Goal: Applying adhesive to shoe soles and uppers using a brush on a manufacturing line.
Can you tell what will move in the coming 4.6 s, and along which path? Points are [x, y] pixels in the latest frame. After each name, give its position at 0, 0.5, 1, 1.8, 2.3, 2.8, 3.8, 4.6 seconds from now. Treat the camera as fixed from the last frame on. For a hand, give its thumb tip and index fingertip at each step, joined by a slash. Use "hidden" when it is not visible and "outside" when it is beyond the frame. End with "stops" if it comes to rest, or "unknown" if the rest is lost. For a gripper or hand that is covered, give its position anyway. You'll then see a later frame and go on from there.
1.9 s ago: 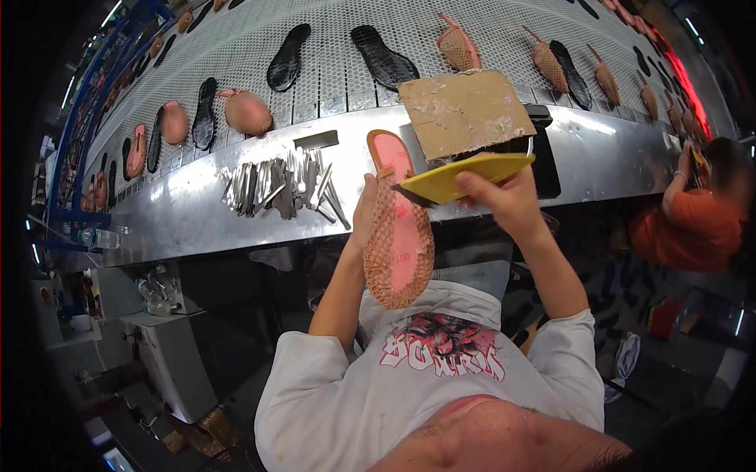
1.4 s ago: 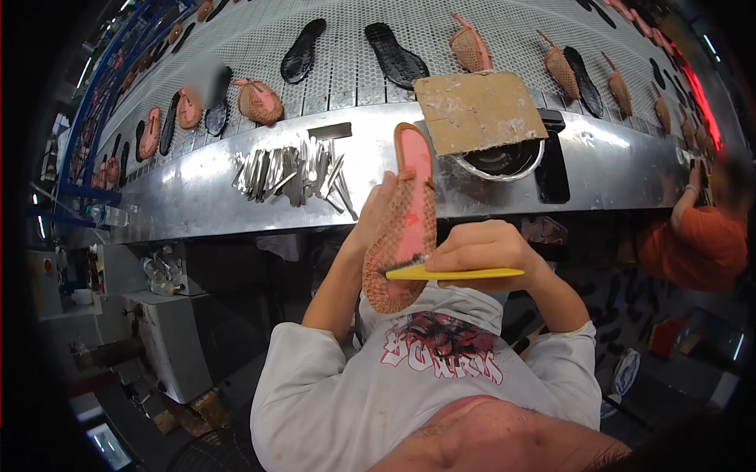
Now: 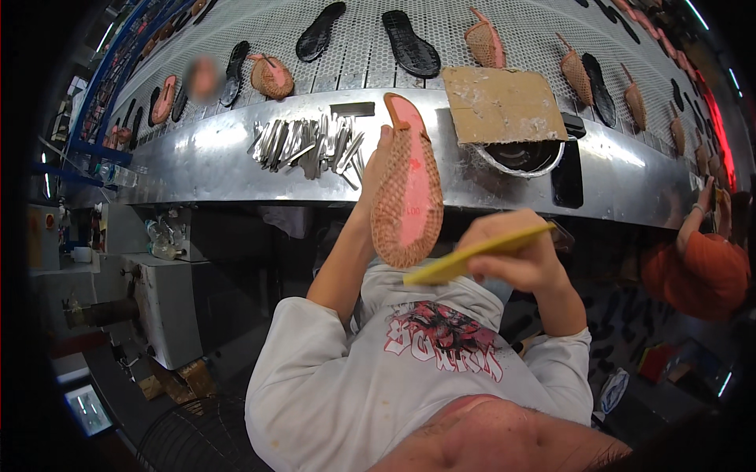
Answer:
yellow glue brush: [475, 254] [443, 275] [356, 147] [394, 169] [401, 207] [551, 270] [560, 264] [554, 133]
woven tan shoe upper with pink insole: [408, 186] [393, 213] [307, 210] [330, 208] [363, 204] [324, 70] [304, 64] [304, 64]
woven tan shoe upper with pink insole: [484, 42] [484, 42] [484, 42] [484, 42] [484, 42] [484, 42] [461, 20] [517, 270]
thin metal shank strip: hidden hidden hidden [340, 159] [353, 164] [323, 56] hidden hidden
left hand: [380, 128]/[422, 140] [373, 160]/[408, 170] [261, 186]/[292, 169] [281, 184]/[317, 167] [318, 169]/[367, 163] [298, 41]/[317, 53] [430, 17]/[431, 22] [482, 224]/[513, 231]
right hand: [474, 258]/[470, 254] [444, 258]/[432, 245] [371, 144]/[363, 140] [375, 171]/[371, 160] [389, 216]/[370, 193] [579, 227]/[548, 243] [577, 267]/[559, 255] [570, 144]/[529, 134]

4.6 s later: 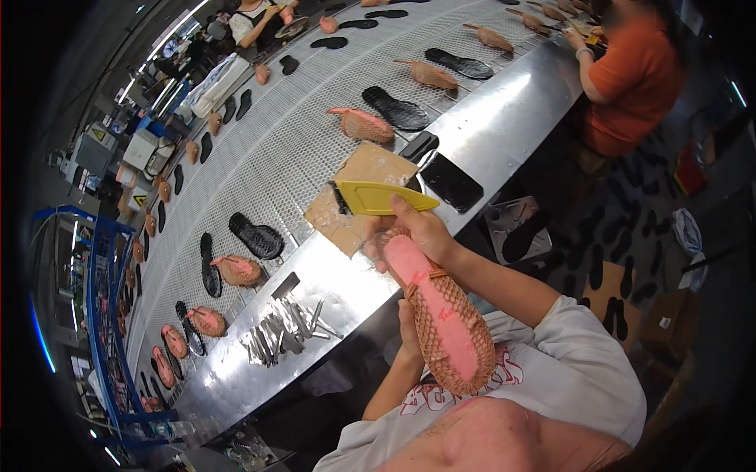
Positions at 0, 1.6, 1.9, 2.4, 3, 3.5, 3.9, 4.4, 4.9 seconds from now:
yellow glue brush: [380, 198] [390, 230] [398, 298] [410, 334] [416, 354] [425, 370] [403, 334] [342, 289] [327, 298]
woven tan shoe upper with pink insole: [442, 316] [362, 305] [364, 315] [362, 315] [354, 314] [343, 309] [348, 309] [344, 360] [336, 376]
left hand: [400, 304]/[439, 277] [327, 283]/[360, 268] [329, 286]/[368, 273] [330, 284]/[363, 269] [318, 277]/[358, 267] [308, 274]/[346, 271] [310, 280]/[346, 268] [304, 352]/[328, 328] [297, 380]/[311, 350]
right hand: [397, 192]/[368, 218] [381, 229]/[377, 227] [391, 303]/[380, 296] [402, 320]/[384, 316] [410, 344]/[390, 340] [422, 372]/[404, 369] [395, 330]/[388, 326] [336, 294]/[327, 292] [336, 299]/[331, 293]

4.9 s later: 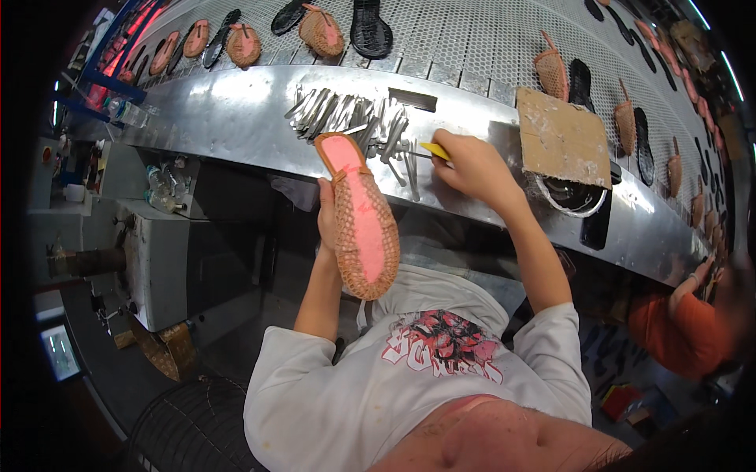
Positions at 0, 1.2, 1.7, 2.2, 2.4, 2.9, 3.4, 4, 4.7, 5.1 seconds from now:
yellow glue brush: [436, 151] [589, 306] [565, 301] [574, 315] [616, 278] [630, 224] [603, 210] [600, 199] [589, 246] [562, 317]
woven tan shoe upper with pink insole: [360, 218] [437, 43] [398, 40] stops
woven tan shoe upper with pink insole: [550, 70] [550, 70] [550, 70] [539, 17] [559, 117] [538, 304] [495, 206] [492, 206] [507, 225] [518, 228]
thin metal shank strip: [416, 153] [457, 24] hidden hidden hidden hidden hidden hidden hidden hidden
left hand: [314, 178]/[363, 170] [433, 1]/[442, 25] outside outside [503, 65]/[503, 74] [533, 259]/[548, 280] [482, 153]/[501, 171] [470, 149]/[499, 163] [510, 167]/[533, 197] [524, 167]/[545, 198]
right hand: [442, 161]/[444, 152] [614, 281]/[598, 282] [578, 300]/[569, 292] [585, 319]/[581, 299] [620, 294]/[626, 260] [642, 243]/[639, 204] [603, 216]/[606, 208] [618, 188]/[603, 187] [577, 254]/[584, 243] [567, 299]/[570, 286]

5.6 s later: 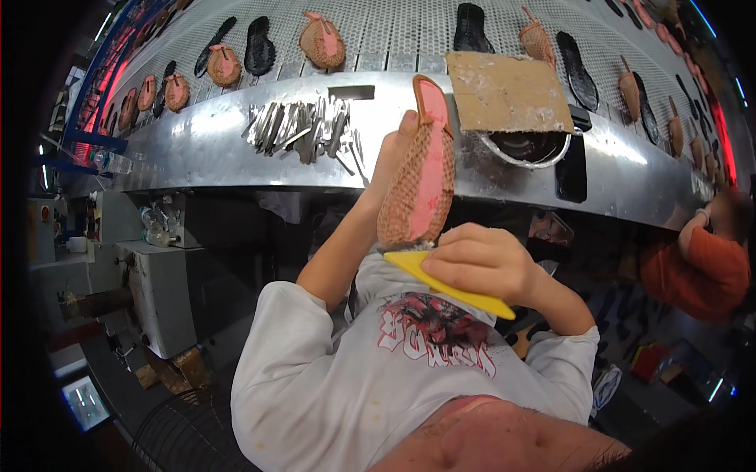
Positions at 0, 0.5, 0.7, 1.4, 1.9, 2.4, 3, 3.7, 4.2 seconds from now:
yellow glue brush: [446, 282] [458, 236] [460, 213] [479, 174] [396, 128] [379, 163] [385, 163] [546, 253] [552, 280]
woven tan shoe upper with pink insole: [419, 171] [413, 156] [414, 150] [409, 177] [295, 182] [294, 178] [324, 170] [358, 68] [363, 28]
thin metal shank strip: hidden hidden hidden hidden [339, 163] [359, 150] [317, 146] [364, 44] [365, 20]
left hand: [409, 106]/[443, 136] [395, 97]/[431, 123] [394, 91]/[432, 115] [391, 114]/[431, 128] [259, 157]/[293, 141] [257, 159]/[288, 138] [288, 162]/[340, 144] [325, 27]/[360, 48] [337, 1]/[340, 4]
right hand: [451, 259]/[445, 238] [448, 238]/[447, 227] [453, 219]/[452, 212] [472, 172]/[470, 167] [392, 119]/[386, 102] [382, 168]/[391, 163] [352, 165]/[344, 144] [585, 191]/[561, 164] [582, 267]/[566, 255]

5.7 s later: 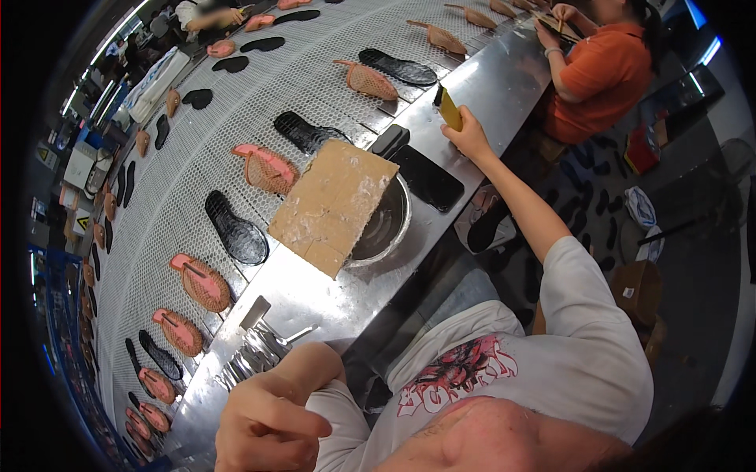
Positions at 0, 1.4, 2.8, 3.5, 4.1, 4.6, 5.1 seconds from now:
yellow glue brush: [448, 109] [442, 113] [392, 171] [421, 196] [400, 200] [411, 240] [416, 282]
woven tan shoe upper with pink insole: [267, 169] [238, 185] [347, 306] [355, 302] [356, 300] [373, 299] [384, 294]
left hand: outside [219, 171]/[224, 177] [297, 313]/[321, 281] [299, 306]/[326, 277] [301, 304]/[330, 276] [311, 299]/[347, 268] [321, 285]/[368, 266]
right hand: [441, 126]/[454, 120] [441, 119]/[446, 127] [396, 161]/[383, 148] [423, 204]/[416, 197] [392, 203]/[380, 187] [406, 235]/[392, 226] [422, 304]/[408, 299]

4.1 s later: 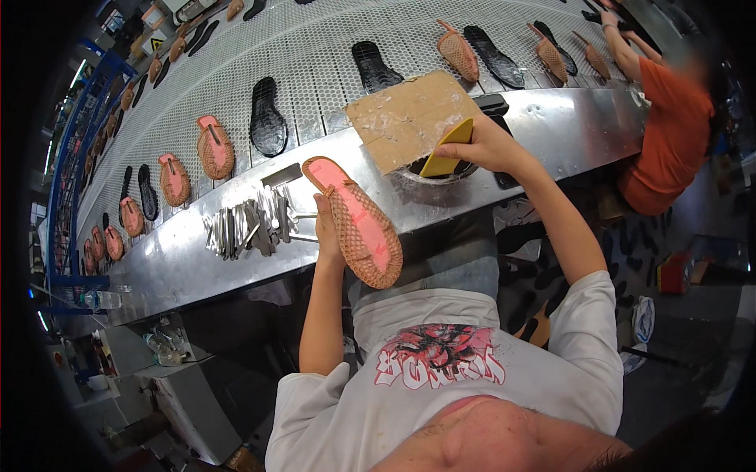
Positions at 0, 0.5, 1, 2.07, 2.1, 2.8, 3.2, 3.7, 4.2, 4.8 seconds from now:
yellow glue brush: [448, 150] [440, 179] [426, 210] [433, 219] [431, 240] [424, 273] [401, 323] [362, 226] [328, 208] [379, 242]
woven tan shoe upper with pink insole: [358, 224] [370, 231] [381, 231] [363, 224] [362, 225] [377, 248] [353, 249] [275, 266] [282, 264] [281, 263]
thin metal shank strip: hidden hidden [310, 216] [310, 216] [310, 216] [310, 216] [310, 216] [315, 216] [333, 209] [359, 222]
left hand: [312, 193]/[349, 187] [324, 191]/[369, 184] [341, 179]/[389, 190] [319, 179]/[365, 180] [320, 180]/[366, 181] [349, 201]/[387, 202] [318, 209]/[354, 207] [230, 255]/[259, 233] stops
right hand: [440, 148]/[437, 132] [439, 169]/[431, 160] [419, 235]/[410, 221] [418, 220]/[413, 215] [419, 236]/[413, 230] [418, 263]/[400, 249] [408, 303]/[389, 291] [342, 232]/[335, 234] [340, 216]/[347, 206] [388, 249]/[378, 228]

